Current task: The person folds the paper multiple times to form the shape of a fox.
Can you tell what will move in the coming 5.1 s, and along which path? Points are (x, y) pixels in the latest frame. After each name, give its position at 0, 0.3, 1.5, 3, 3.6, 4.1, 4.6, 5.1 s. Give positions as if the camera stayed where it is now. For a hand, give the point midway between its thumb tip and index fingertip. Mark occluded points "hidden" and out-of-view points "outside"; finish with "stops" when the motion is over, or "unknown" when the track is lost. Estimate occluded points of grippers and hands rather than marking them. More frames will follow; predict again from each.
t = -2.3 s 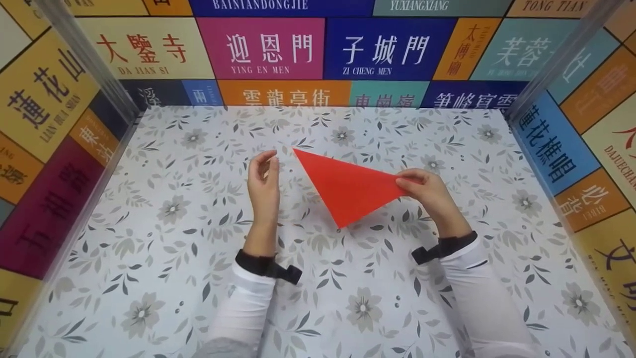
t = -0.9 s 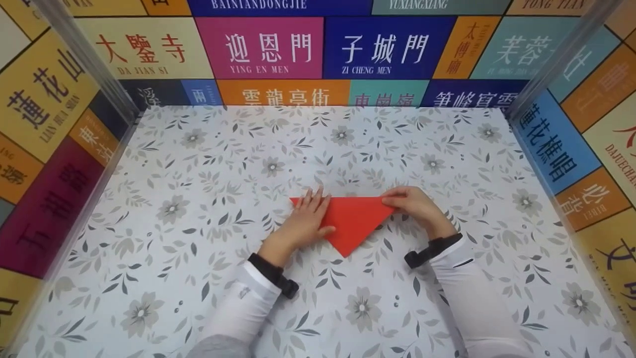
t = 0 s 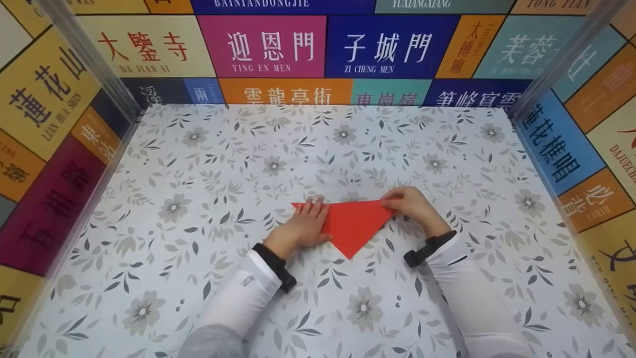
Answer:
right hand: (388, 198) (390, 197) (384, 195) (364, 221) stops

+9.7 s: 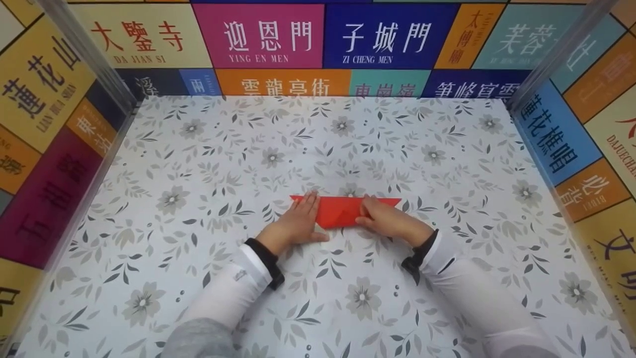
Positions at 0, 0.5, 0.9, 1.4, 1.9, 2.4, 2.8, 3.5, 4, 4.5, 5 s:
right hand: (366, 215) (367, 216) (366, 212) (365, 207) (366, 204) (366, 204) (366, 204) (365, 204) (364, 202) (364, 193) (360, 192)

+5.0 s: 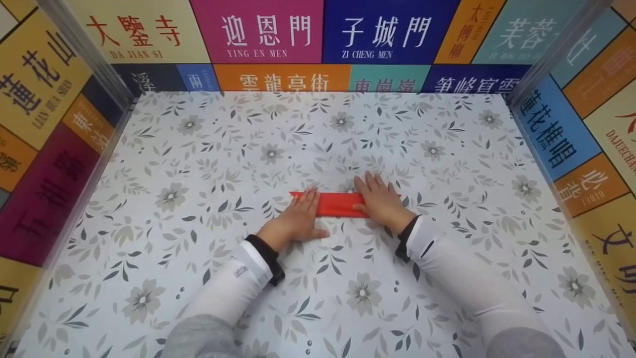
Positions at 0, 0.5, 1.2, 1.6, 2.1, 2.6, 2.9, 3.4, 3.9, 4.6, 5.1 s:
right hand: (360, 188) (353, 194) (353, 196) stops

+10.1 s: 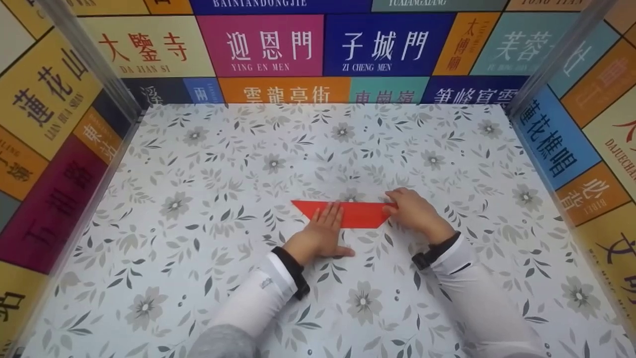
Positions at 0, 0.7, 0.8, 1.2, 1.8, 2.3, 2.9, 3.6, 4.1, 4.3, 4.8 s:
right hand: (391, 196) (389, 204) (390, 205) (392, 203) (393, 203) (393, 202) (381, 204) (368, 215) (365, 227) (363, 228) (361, 231)

